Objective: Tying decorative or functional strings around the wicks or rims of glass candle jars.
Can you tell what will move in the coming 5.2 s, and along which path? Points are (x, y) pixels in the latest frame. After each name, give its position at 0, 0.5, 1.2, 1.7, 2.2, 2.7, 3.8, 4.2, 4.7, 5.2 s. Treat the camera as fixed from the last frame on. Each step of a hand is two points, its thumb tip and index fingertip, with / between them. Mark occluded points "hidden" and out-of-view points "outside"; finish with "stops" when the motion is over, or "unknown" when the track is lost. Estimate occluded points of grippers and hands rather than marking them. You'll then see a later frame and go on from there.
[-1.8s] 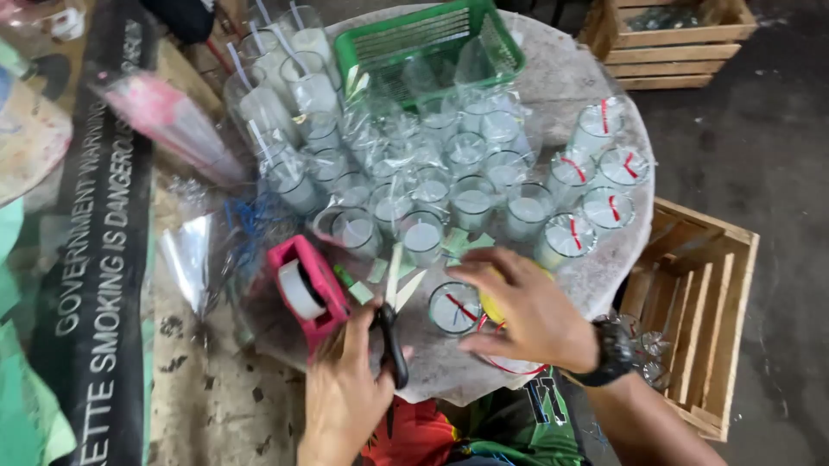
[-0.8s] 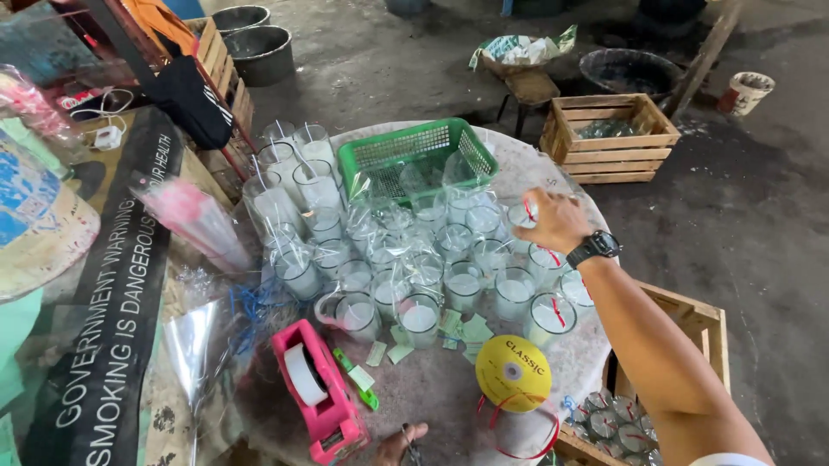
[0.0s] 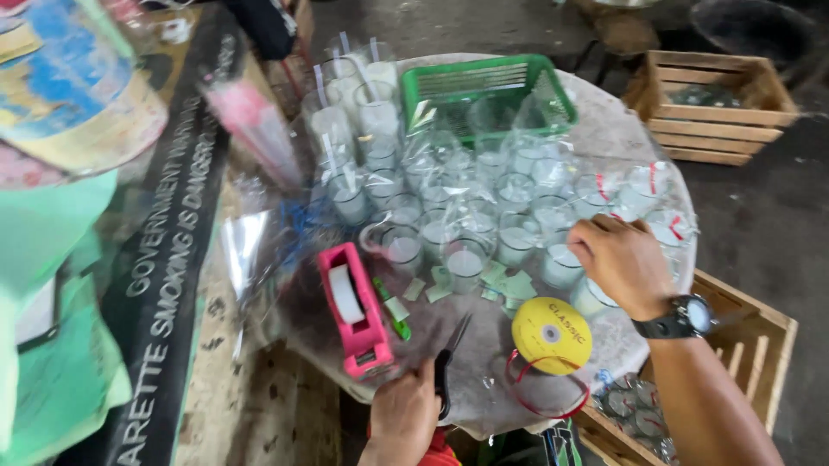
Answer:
glass candle in clear plastic wrap: (562, 263) (524, 319) (480, 365) (486, 359) (486, 359) (486, 359) (484, 355) (483, 356) (489, 360) (489, 352)
thin blue string: hidden hidden (306, 205) (256, 165) (243, 204) (393, 358) (421, 370) (425, 356) (418, 358) (426, 361)
left hand: (435, 399)/(428, 362) (339, 331)/(337, 329) (314, 216)/(313, 221) (258, 146)/(259, 139) (209, 233)/(213, 241) (369, 344)/(384, 371) (479, 390)/(461, 332) (477, 371)/(471, 327) (484, 359)/(474, 352) (473, 348)/(467, 351)
right hand: (581, 241)/(578, 249) (550, 290)/(554, 282) (504, 359)/(505, 357) (518, 374)/(522, 334) (556, 332)/(542, 314) (543, 305)/(528, 283) (477, 389)/(502, 307) (485, 383)/(491, 313) (517, 337)/(502, 336) (525, 335)/(518, 329)

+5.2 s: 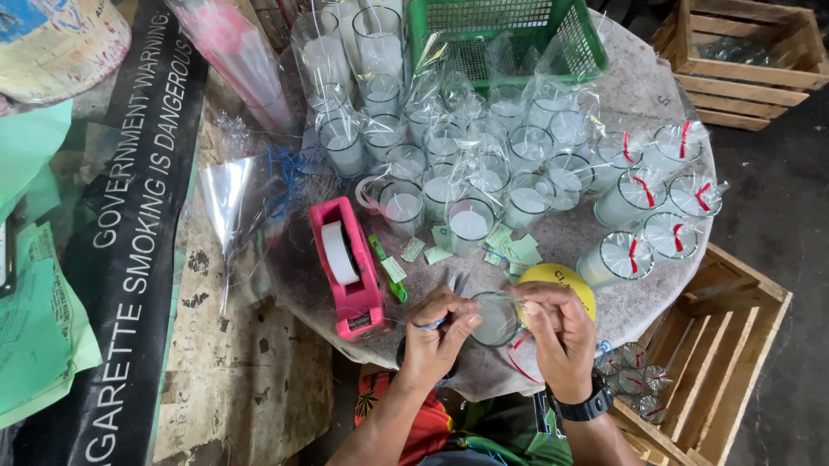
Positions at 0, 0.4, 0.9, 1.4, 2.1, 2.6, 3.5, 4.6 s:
left hand: (477, 315)/(469, 317) (482, 335)/(478, 295) (483, 313)/(476, 317) (491, 329)/(489, 302) (489, 321)/(481, 317) (492, 321)/(491, 320) (478, 322)/(472, 322) (481, 326)/(480, 318)
right hand: (533, 303)/(527, 297) (495, 327)/(503, 280) (543, 311)/(502, 297) (497, 315)/(495, 314) (511, 312)/(511, 293) (520, 321)/(513, 294) (507, 328)/(496, 314) (497, 337)/(490, 308)

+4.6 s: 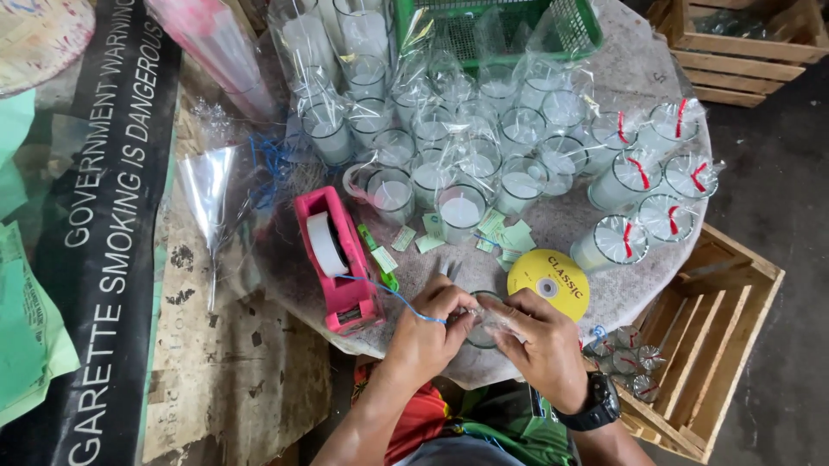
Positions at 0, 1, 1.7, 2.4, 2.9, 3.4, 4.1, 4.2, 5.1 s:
glass candle in clear plastic wrap: (483, 320) (485, 328) (492, 362) (470, 370) (472, 349) (459, 320) (497, 263) (496, 266) (474, 305)
thin blue string: (408, 306) (382, 301) (473, 273) (466, 321) (461, 320) (508, 353) (526, 297) (526, 298) (453, 333)
left hand: (473, 315)/(472, 307) (415, 275)/(440, 274) (473, 328)/(477, 313) (482, 322)/(473, 307) (447, 306)/(432, 307) (514, 362)/(522, 375) (505, 335)/(502, 337) (504, 328)/(497, 325) (448, 344)/(460, 371)
right hand: (489, 326)/(482, 296) (497, 323)/(484, 317) (491, 347)/(481, 338) (470, 356)/(455, 347) (502, 328)/(485, 327) (528, 310)/(506, 322) (561, 274)/(545, 277) (562, 274)/(545, 276) (475, 298)/(467, 291)

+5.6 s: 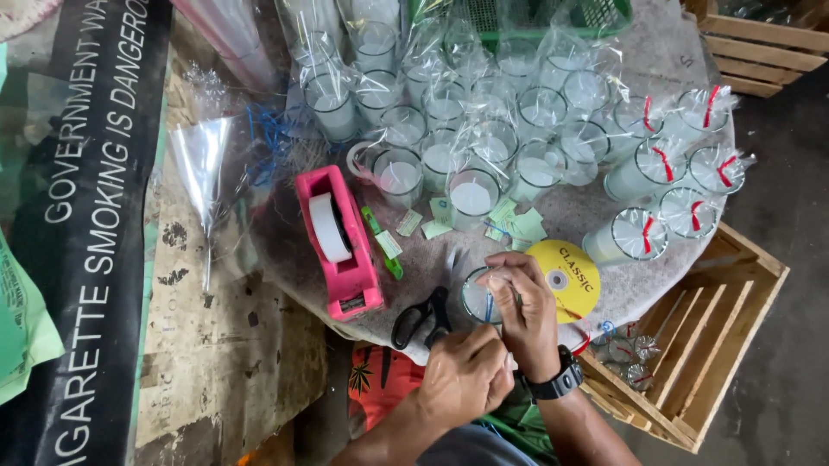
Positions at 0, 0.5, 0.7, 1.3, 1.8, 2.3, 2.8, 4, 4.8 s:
glass candle in clear plastic wrap: (484, 296) (491, 295) (492, 291) (497, 294) (497, 290) (507, 309) (506, 311) (519, 319) (519, 319)
thin blue string: (488, 311) (491, 313) (495, 330) (493, 337) (525, 336) (532, 302) (498, 293) (568, 352) (505, 305)
left hand: (505, 359)/(494, 366) (502, 354)/(490, 363) (500, 344)/(485, 348) (496, 306)/(495, 298) (492, 313)/(504, 309) (492, 278)/(485, 278) (489, 283)/(480, 291) (476, 277)/(456, 280) (455, 278)/(445, 257)
right hand: (494, 279)/(478, 283) (499, 304)/(483, 300) (490, 304)/(487, 296) (495, 300)/(486, 295) (499, 288)/(492, 283) (508, 292)/(500, 287) (502, 305)/(501, 285) (587, 354)/(580, 373) (632, 372)/(596, 374)

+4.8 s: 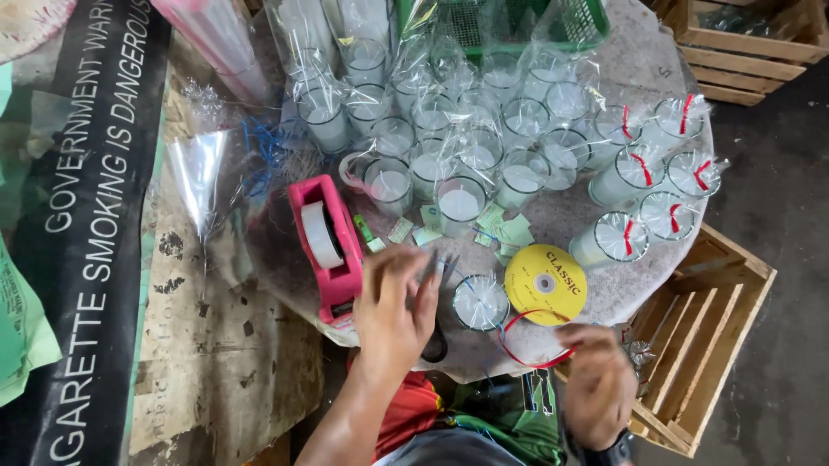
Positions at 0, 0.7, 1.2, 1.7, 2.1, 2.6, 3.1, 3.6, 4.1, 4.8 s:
black-handled scissors: (435, 330) (435, 330) (435, 330) (435, 330) (435, 330) (435, 330) (435, 330) (435, 330) (430, 317) (412, 380)
thin blue string: (486, 304) (469, 259) (482, 355) (492, 318) (501, 302) (503, 307) (490, 312) (484, 313) (478, 332) (473, 291)
left hand: (434, 276)/(424, 256) (469, 275)/(468, 277) (480, 280)/(475, 284) (488, 316)/(491, 308) (492, 290)/(488, 288) (497, 305)/(486, 313) (458, 308)/(448, 306) (424, 316)/(406, 329) (417, 328)/(418, 298) (417, 414)/(425, 378)
right hand: (606, 364)/(572, 368) (493, 335)/(478, 331) (480, 356)/(468, 342) (501, 301)/(486, 290) (513, 312)/(511, 309) (510, 325)/(508, 305) (548, 336)/(548, 348) (497, 346)/(519, 319) (493, 318)/(463, 307) (467, 321)/(460, 308)

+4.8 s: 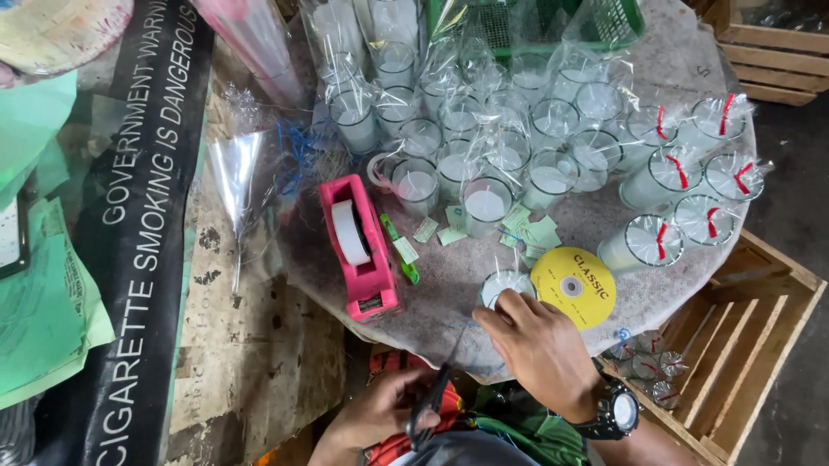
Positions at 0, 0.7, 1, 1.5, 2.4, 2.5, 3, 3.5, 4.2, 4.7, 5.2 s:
black-handled scissors: (437, 384) (487, 361) (475, 364) (461, 320) (457, 327) stops
thin blue string: (499, 298) (544, 323) (591, 382) hidden hidden hidden hidden hidden hidden hidden hidden
red ribbon: (545, 370) (545, 370) (545, 370) (533, 359) (507, 377) (501, 367) (483, 241) (509, 299) (506, 329) (498, 299) (497, 279)
yellow ribbon spool: (573, 286) (573, 286) (573, 286) (573, 286) (567, 295) (565, 297) (566, 311) (579, 305) stops
left hand: (439, 418)/(448, 382) (484, 407)/(494, 372) (471, 412)/(477, 366) (466, 341)/(459, 326) (518, 394)/(512, 350) (483, 369)/(482, 339) (470, 246)/(461, 246) (497, 321)/(481, 328) (509, 349)/(507, 346) (499, 308)/(501, 310) (502, 288)/(490, 276)
right hand: (492, 327)/(485, 314) (584, 333)/(551, 344) (575, 395)/(567, 400) (528, 397)/(541, 381) (530, 386)/(534, 384) (554, 367)/(548, 370) (516, 236)/(515, 236) (546, 305)/(549, 303) (526, 318)/(496, 264) (518, 304)/(514, 290) (520, 300)/(520, 297)

